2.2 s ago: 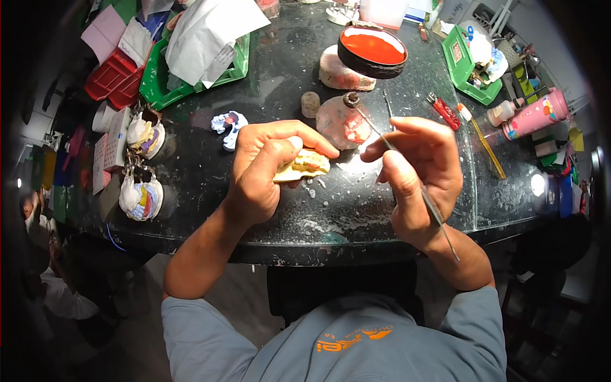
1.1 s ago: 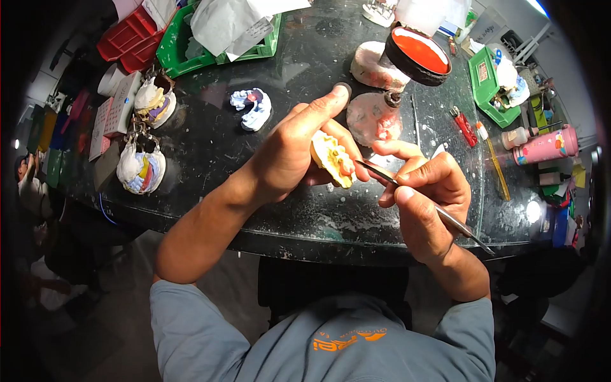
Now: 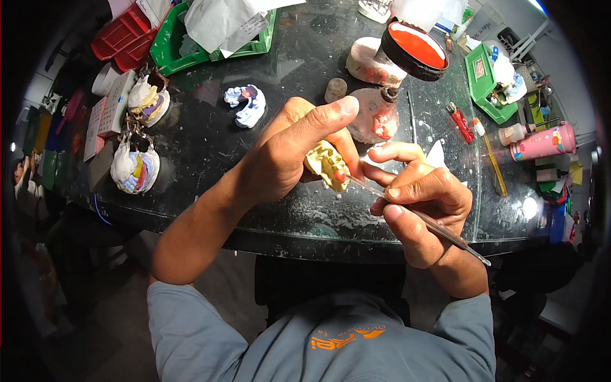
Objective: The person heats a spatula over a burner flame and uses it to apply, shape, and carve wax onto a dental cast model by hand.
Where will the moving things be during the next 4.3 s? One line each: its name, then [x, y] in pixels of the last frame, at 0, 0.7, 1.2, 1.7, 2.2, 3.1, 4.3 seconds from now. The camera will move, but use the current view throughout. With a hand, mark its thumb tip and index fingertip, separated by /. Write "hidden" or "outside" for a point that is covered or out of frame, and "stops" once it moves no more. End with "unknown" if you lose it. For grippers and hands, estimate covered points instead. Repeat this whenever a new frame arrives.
yellow dental cast model: [328, 165] [328, 166] [328, 167] [327, 164] [326, 162] [328, 165] [325, 151]
wooden-handled metal wax spatula: [420, 219] [420, 218] [421, 218] [422, 219] [427, 207] [450, 187] [517, 130]
right hand: [390, 208]/[394, 197] [391, 207]/[401, 205] [390, 209]/[397, 202] [390, 210]/[401, 207] [402, 193]/[409, 187] [418, 156]/[432, 143] [497, 108]/[492, 101]

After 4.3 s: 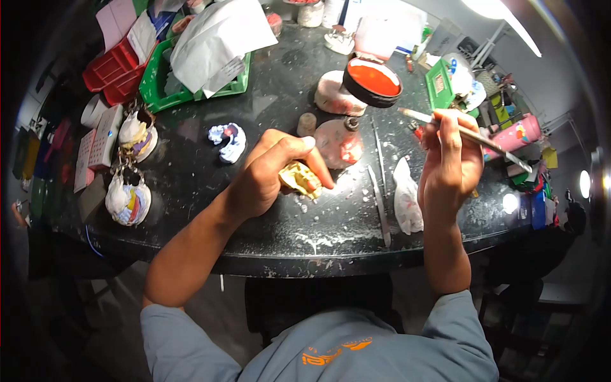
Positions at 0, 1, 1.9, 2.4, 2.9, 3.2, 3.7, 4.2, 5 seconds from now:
yellow dental cast model: [300, 179] [314, 185] [314, 185] [313, 185] [313, 187] [313, 187] [313, 187] [313, 187] [307, 183]
wooden-handled metal wax spatula: [464, 135] [412, 202] [412, 202] [411, 203] [414, 204] [413, 202] [413, 202] [413, 202] [407, 178]
left hand: [306, 138]/[325, 183] [315, 159]/[334, 181] stops
right hand: [444, 121]/[439, 115] [358, 199]/[380, 185] [359, 196]/[379, 185] [357, 196]/[377, 186] [357, 196]/[377, 188] [356, 197]/[377, 186] [357, 196]/[377, 186] [359, 195]/[378, 187] [369, 178]/[378, 169]

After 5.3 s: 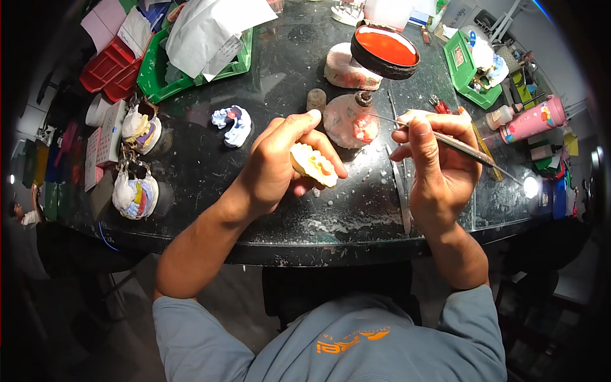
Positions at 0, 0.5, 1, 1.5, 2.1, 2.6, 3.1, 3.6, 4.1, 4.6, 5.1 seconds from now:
wooden-handled metal wax spatula: [446, 141] [446, 140] [418, 162] [416, 163] [416, 164] [422, 163] [446, 151] [436, 173] [433, 180] stops
left hand: [311, 105]/[336, 171] [311, 106]/[333, 173] [313, 107]/[331, 171] [312, 106]/[331, 172] [312, 106]/[332, 173] [312, 106]/[334, 172] [310, 144]/[330, 151] [315, 158]/[333, 150] [317, 162]/[333, 154] stops
right hand: [413, 128]/[421, 125] [412, 125]/[413, 121] [384, 153]/[383, 151] [378, 156]/[379, 153] [383, 156]/[384, 156] [388, 156]/[390, 149] [419, 136]/[418, 126] [398, 165]/[401, 158] [386, 178]/[392, 168] [383, 175]/[390, 167] [386, 172]/[392, 168]

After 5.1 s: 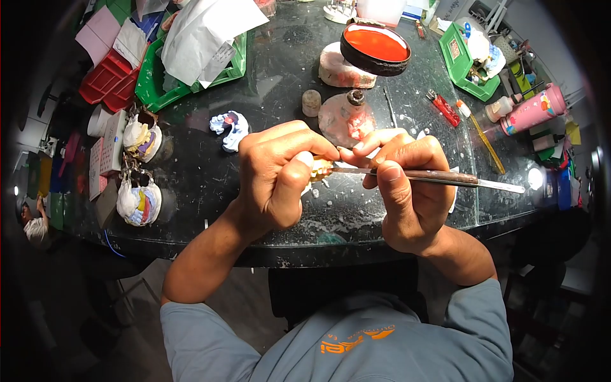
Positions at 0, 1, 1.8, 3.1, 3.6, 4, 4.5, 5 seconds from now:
yellow dental cast model: [318, 168] [305, 161] [297, 158] [300, 160] [300, 162] [299, 162] [302, 170] [303, 172]
wooden-handled metal wax spatula: [426, 176] [424, 167] [408, 174] [385, 192] [388, 193] [390, 194] [387, 189] [382, 193]
left hand: [310, 162]/[329, 157] [292, 118]/[326, 159] [288, 102]/[318, 161] [287, 107]/[317, 163] [288, 106]/[317, 165] [287, 104]/[318, 166] [300, 112]/[316, 175] [303, 114]/[316, 176]
right hand: [378, 171]/[384, 167] [383, 162]/[383, 145] [370, 155]/[384, 156] [361, 173]/[372, 172] [365, 171]/[376, 172] [368, 171]/[378, 173] [364, 169]/[374, 174] [358, 176]/[370, 180]

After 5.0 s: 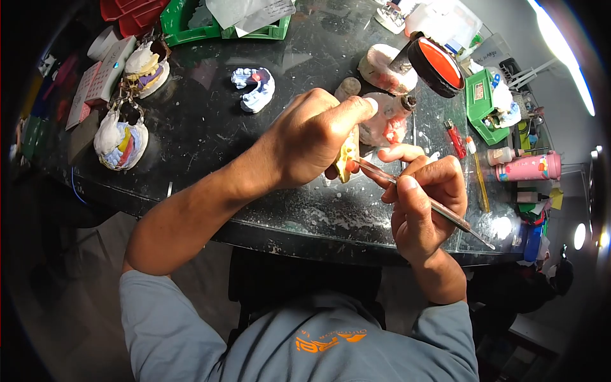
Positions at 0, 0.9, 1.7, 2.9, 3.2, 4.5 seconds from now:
yellow dental cast model: [347, 156] [348, 153] [345, 143] [346, 154] [345, 160] [343, 167]
wooden-handled metal wax spatula: [425, 199] [431, 201] [447, 190] [432, 204] [428, 203] [425, 208]
left hand: [374, 97]/[355, 164] [377, 96]/[360, 165] [365, 82]/[360, 156] [375, 89]/[353, 153] [387, 98]/[366, 158] [388, 112]/[363, 168]
right hand: [408, 177]/[415, 184] [414, 176]/[422, 183] [417, 171]/[438, 163] [407, 190]/[417, 187] [401, 189]/[412, 187] [394, 192]/[411, 192]

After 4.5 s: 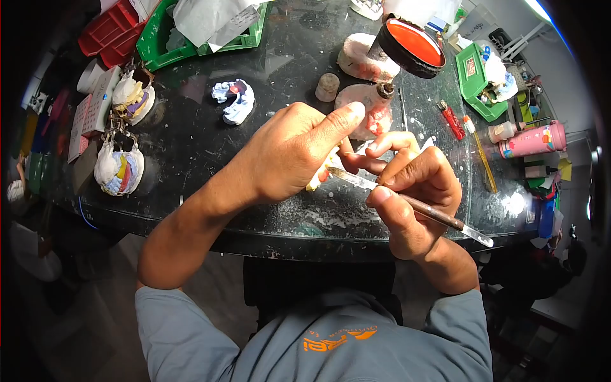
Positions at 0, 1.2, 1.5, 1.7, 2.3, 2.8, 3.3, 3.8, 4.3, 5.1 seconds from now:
yellow dental cast model: [322, 168] [322, 155] [323, 165] [323, 168] [322, 169] [322, 169] [326, 170] [324, 165] [324, 164] [326, 146]
wooden-handled metal wax spatula: [411, 202] [447, 186] [414, 203] [415, 206] [413, 207] [417, 213] [424, 211] [420, 212] [418, 218] [451, 184]
left hand: [357, 105]/[346, 166] [346, 87]/[350, 157] [355, 101]/[350, 161] [358, 106]/[349, 161] [357, 109]/[346, 161] [359, 111]/[348, 161] [356, 106]/[359, 153] [343, 109]/[361, 150] [339, 111]/[354, 145] [319, 94]/[360, 149]
right hand: [374, 189]/[393, 187] [412, 158]/[426, 158] [381, 190]/[399, 187] [381, 189]/[398, 189] [374, 191]/[395, 193] [377, 198]/[397, 197] [389, 197]/[408, 196] [384, 195]/[406, 197] [377, 198]/[399, 199] [420, 157]/[437, 153]

